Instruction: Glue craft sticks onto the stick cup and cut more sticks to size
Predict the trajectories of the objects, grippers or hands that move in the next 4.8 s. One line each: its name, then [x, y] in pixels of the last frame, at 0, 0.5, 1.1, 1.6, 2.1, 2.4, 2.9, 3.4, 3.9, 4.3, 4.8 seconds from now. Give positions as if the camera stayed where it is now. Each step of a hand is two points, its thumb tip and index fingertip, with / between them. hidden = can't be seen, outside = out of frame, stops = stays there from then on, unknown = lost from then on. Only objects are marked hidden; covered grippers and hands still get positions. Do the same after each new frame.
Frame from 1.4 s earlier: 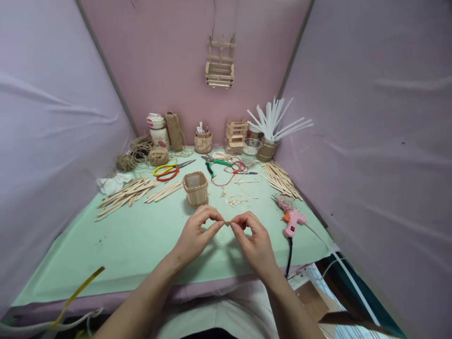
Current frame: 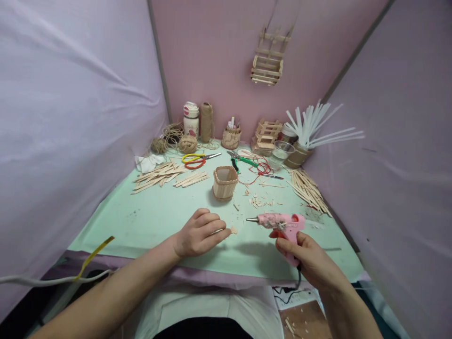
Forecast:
pink hot glue gun: [285, 225] [277, 223] [275, 226] [274, 226] [273, 227] [273, 228] [296, 213] [304, 192] [310, 210] [312, 216] [312, 216]
small cut stick piece: [234, 231] [232, 229] [233, 230] [232, 230] [232, 230] [232, 231] [235, 222] [237, 215] [231, 210] stops
left hand: [225, 232]/[232, 234] [223, 231]/[233, 231] [224, 232]/[232, 233] [224, 232]/[231, 234] [225, 232]/[230, 231] [226, 233]/[231, 233] [227, 223]/[233, 222] [228, 215]/[235, 216] [224, 210]/[228, 210] [229, 206]/[229, 209] [229, 206]/[228, 209]
right hand: [276, 237]/[271, 237] [272, 225]/[273, 244] [272, 234]/[272, 245] [270, 234]/[275, 250] [269, 235]/[276, 250] [268, 237]/[281, 253] [294, 221]/[294, 225] [293, 192]/[292, 194] [298, 210]/[296, 212] [255, 205]/[252, 208] [236, 205]/[234, 209]

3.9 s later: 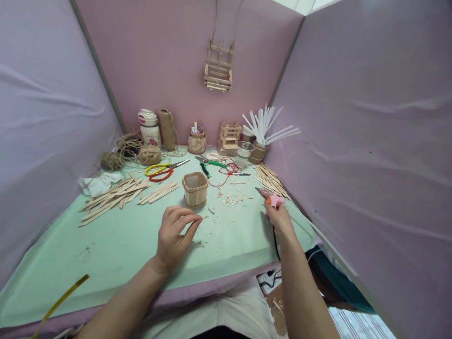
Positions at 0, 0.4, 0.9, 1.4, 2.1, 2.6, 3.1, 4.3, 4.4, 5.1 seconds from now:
small cut stick piece: [205, 218] [206, 214] [205, 214] [209, 201] [207, 187] [205, 188] [205, 187] [204, 187] hidden hidden
left hand: [198, 219]/[202, 218] [203, 214]/[203, 217] [203, 213]/[202, 217] [200, 208]/[184, 182] [207, 202]/[196, 186] [208, 204]/[197, 188] stops
right hand: [265, 202]/[264, 204] [227, 206]/[225, 210] [209, 211]/[209, 215] [214, 197]/[214, 202] [210, 186]/[208, 189] [209, 185]/[208, 189] [209, 184]/[208, 188] [210, 192]/[204, 186] [208, 197]/[201, 187] [207, 199]/[200, 187]

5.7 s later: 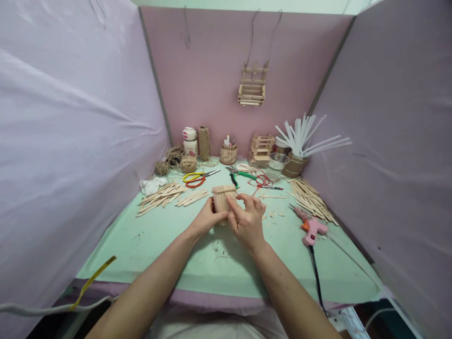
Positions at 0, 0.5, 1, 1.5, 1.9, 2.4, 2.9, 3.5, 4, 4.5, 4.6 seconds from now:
craft stick cup: [224, 203] [224, 203] [224, 203] [224, 194] stops
pink hot glue gun: [313, 227] [313, 227] [313, 227] [313, 227] [313, 227] [313, 227] [314, 223] [313, 217] [315, 223] [315, 231] [315, 230]
left hand: [231, 212]/[224, 197] [231, 211]/[225, 196] [231, 212]/[225, 195] [228, 210]/[224, 184] [226, 209]/[222, 187] [248, 212]/[249, 210] [314, 233]/[304, 227] [319, 236]/[311, 235] [273, 207]/[272, 212] unknown
right hand: [233, 210]/[227, 196] [232, 209]/[228, 196] [232, 209]/[227, 197] [277, 209]/[275, 201] [287, 209]/[284, 210] [308, 216]/[305, 218] [324, 230]/[321, 236] [329, 218]/[304, 221] [311, 219]/[303, 225] [309, 228]/[302, 235] [309, 228]/[301, 235]

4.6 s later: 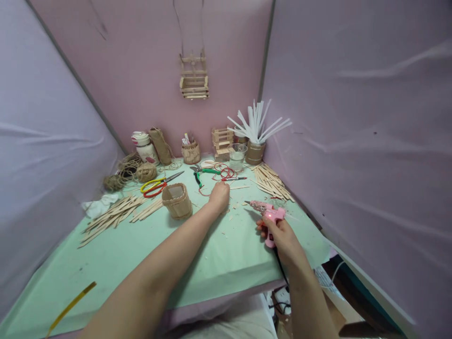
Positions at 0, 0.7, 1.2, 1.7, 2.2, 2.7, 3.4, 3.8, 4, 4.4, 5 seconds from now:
pink hot glue gun: [271, 215] [264, 220] [251, 225] [243, 229] [241, 230] [241, 231] [242, 230] [242, 230] [242, 230] [243, 230] [251, 224]
small cut stick piece: hidden [226, 206] [219, 208] [215, 212] [215, 214] [215, 216] [214, 216] [214, 216] [214, 216] [214, 216] [209, 212]
left hand: [225, 191]/[230, 193] [226, 207]/[225, 204] [219, 208]/[218, 206] [214, 212]/[213, 211] [214, 216]/[212, 214] [216, 216]/[215, 217] [216, 216]/[214, 218] [216, 216]/[215, 218] [216, 216]/[214, 219] [216, 216]/[214, 218] [211, 212]/[209, 214]
right hand: [262, 215]/[258, 222] [256, 222]/[253, 227] [243, 228]/[242, 234] [240, 230]/[238, 239] [239, 231]/[238, 241] [239, 232]/[238, 241] [240, 232]/[239, 243] [240, 232]/[240, 243] [241, 232]/[240, 244] [240, 233]/[241, 246] [249, 224]/[248, 232]

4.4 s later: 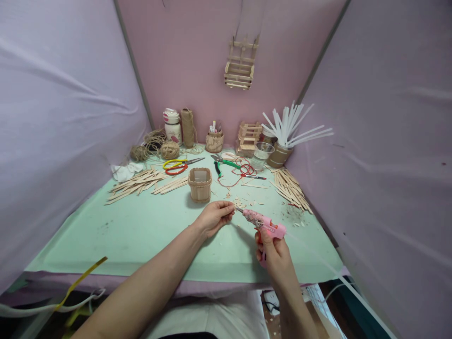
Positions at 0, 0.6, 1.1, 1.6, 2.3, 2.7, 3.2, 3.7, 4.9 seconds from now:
pink hot glue gun: [268, 226] [275, 222] [286, 219] stops
small cut stick piece: [235, 206] [231, 201] [227, 197] [226, 199] [228, 203] [229, 201] stops
left hand: [237, 206]/[234, 208] [233, 201]/[230, 202] [228, 197]/[225, 198] [230, 198]/[226, 198] [231, 202]/[228, 202] [232, 203]/[229, 201] stops
right hand: [263, 228]/[258, 240] [271, 222]/[266, 229] [290, 214]/[290, 213] unknown

